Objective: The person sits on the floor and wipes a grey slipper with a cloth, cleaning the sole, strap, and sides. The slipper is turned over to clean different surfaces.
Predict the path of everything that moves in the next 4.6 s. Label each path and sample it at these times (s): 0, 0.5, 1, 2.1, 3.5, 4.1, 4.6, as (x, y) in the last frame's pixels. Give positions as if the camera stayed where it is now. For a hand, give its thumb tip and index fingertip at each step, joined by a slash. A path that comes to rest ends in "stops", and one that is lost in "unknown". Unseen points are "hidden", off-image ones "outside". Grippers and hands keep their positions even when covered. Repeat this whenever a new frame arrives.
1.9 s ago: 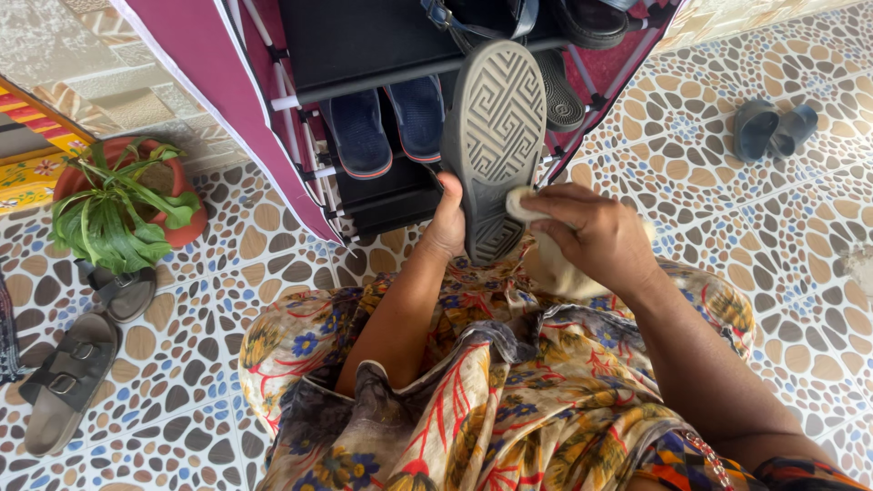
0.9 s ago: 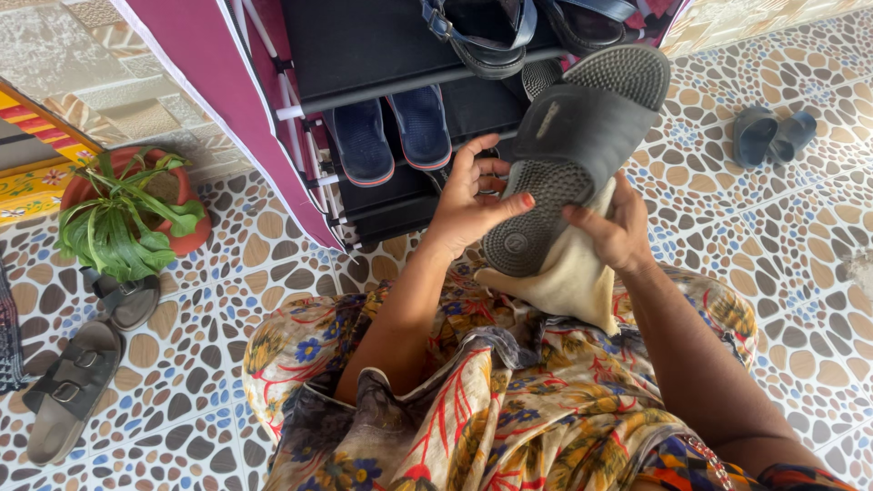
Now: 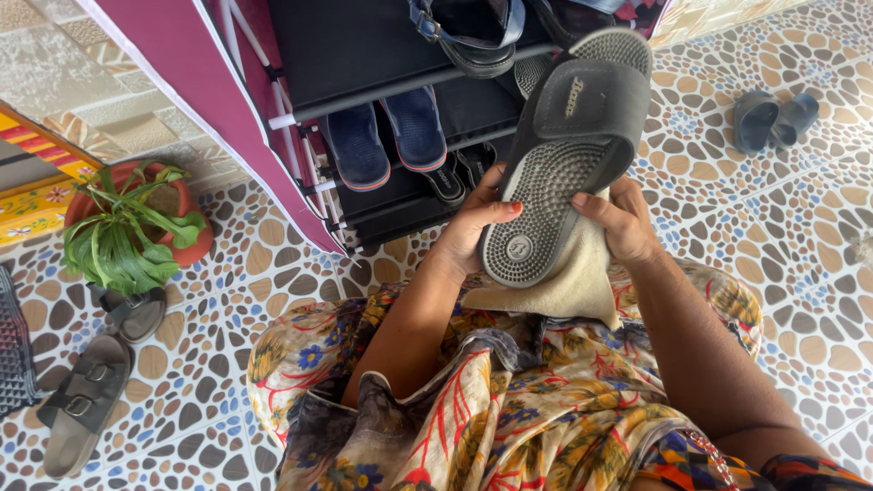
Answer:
grey slide slipper: (567, 158) (545, 171) (550, 167) (537, 150) (468, 147) (450, 146) (483, 142)
cream cloth: (573, 280) (574, 282) (570, 285) (566, 270) (581, 246) (579, 245) (547, 252)
left hand: (516, 206)/(525, 170) (512, 182)/(517, 185) (491, 175)/(514, 181) (470, 166)/(530, 183) (402, 167)/(494, 153) (388, 168)/(473, 145) (447, 170)/(500, 166)
right hand: (579, 200)/(568, 169) (578, 185)/(575, 184) (586, 189)/(566, 202) (561, 191)/(570, 162) (569, 216)/(577, 175) (570, 216)/(580, 171) (527, 221)/(532, 181)

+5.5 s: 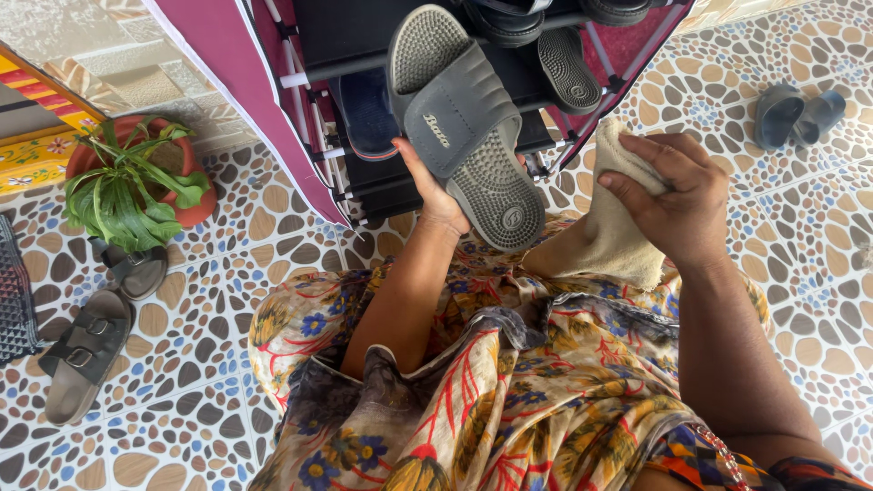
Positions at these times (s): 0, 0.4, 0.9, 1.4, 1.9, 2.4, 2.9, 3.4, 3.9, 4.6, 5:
grey slide slipper: (464, 130) (455, 125) (457, 116) (463, 112) (430, 108) (424, 109) (430, 103) (413, 102) (360, 99) (391, 102) (388, 105)
cream cloth: (607, 225) (600, 227) (522, 238) (537, 245) (542, 240) (556, 236) (519, 244) (517, 253) (538, 229) (510, 242) (551, 229)
left hand: (390, 145)/(483, 112) (384, 148)/(473, 113) (396, 142)/(475, 118) (399, 136)/(481, 114) (361, 134)/(455, 93) (349, 139)/(447, 88) (365, 144)/(454, 101) (357, 143)/(448, 97) (296, 154)/(361, 74) (327, 150)/(407, 83) (321, 145)/(409, 76)
right hand: (603, 179)/(625, 141) (589, 185)/(602, 145) (503, 208)/(493, 180) (508, 207)/(507, 179) (521, 205)/(522, 179) (542, 194)/(547, 151) (486, 204)/(481, 177) (493, 222)/(482, 196) (520, 181)/(524, 138) (488, 209)/(476, 188) (523, 181)/(523, 137)

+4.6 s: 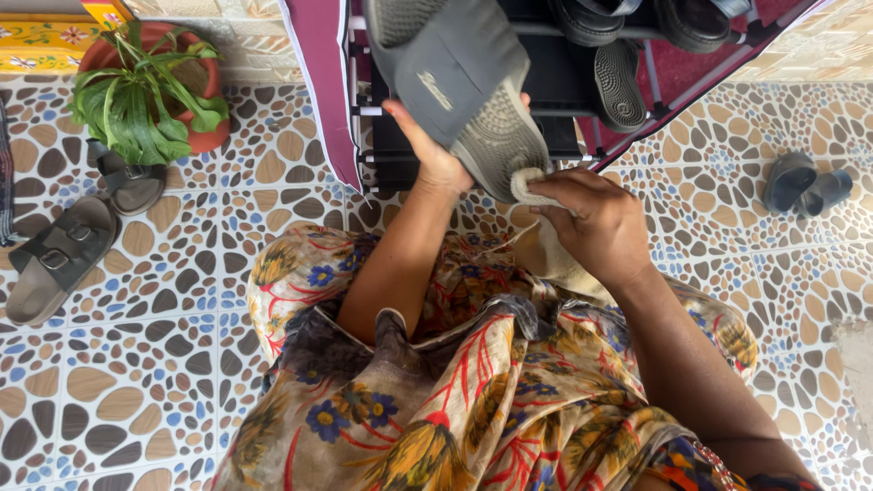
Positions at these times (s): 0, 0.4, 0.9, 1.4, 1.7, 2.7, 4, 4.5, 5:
grey slide slipper: (458, 79) (457, 82) (505, 103) (491, 99) (485, 93) (610, 149) (584, 130) (578, 127) (568, 138)
cream cloth: (548, 245) (590, 242) (580, 231) (577, 239) (591, 243) (726, 238) (728, 219) (627, 230) (637, 262)
left hand: (382, 111)/(478, 65) (379, 104)/(485, 58) (429, 121)/(508, 96) (418, 114)/(517, 89) (411, 112)/(514, 83) (541, 131)/(643, 140) (536, 124)/(594, 130) (530, 118)/(591, 127) (524, 129)/(576, 135)
right hand: (533, 208)/(529, 184) (575, 190)/(588, 145) (569, 168)/(571, 139) (568, 183)/(572, 155) (585, 199)/(590, 167) (761, 189)/(810, 194) (675, 207)/(661, 182) (629, 232)/(610, 194) (657, 214)/(641, 174)

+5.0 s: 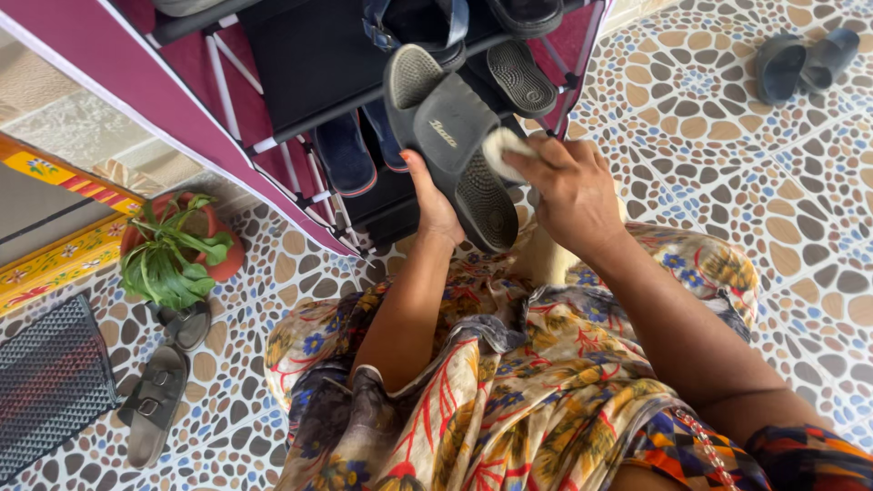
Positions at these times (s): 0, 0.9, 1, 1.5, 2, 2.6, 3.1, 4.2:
grey slide slipper: (452, 143) (453, 145) (451, 143) (444, 141) (457, 141) (501, 105) (483, 127) (487, 154)
cream cloth: (543, 232) (533, 243) (525, 239) (533, 236) (523, 237) (514, 221) (522, 227) (543, 175)
left hand: (402, 157)/(464, 135) (400, 164)/(463, 139) (397, 159)/(462, 137) (401, 164)/(461, 140) (423, 175)/(464, 144) (461, 147)/(419, 116) (501, 143)/(474, 140) (500, 180)/(473, 174)
right hand: (541, 181)/(505, 154) (532, 186)/(489, 163) (525, 195)/(477, 187) (533, 190)/(496, 179) (509, 197)/(490, 183) (528, 165)/(537, 136) (522, 187)/(509, 170) (549, 136)/(539, 110)

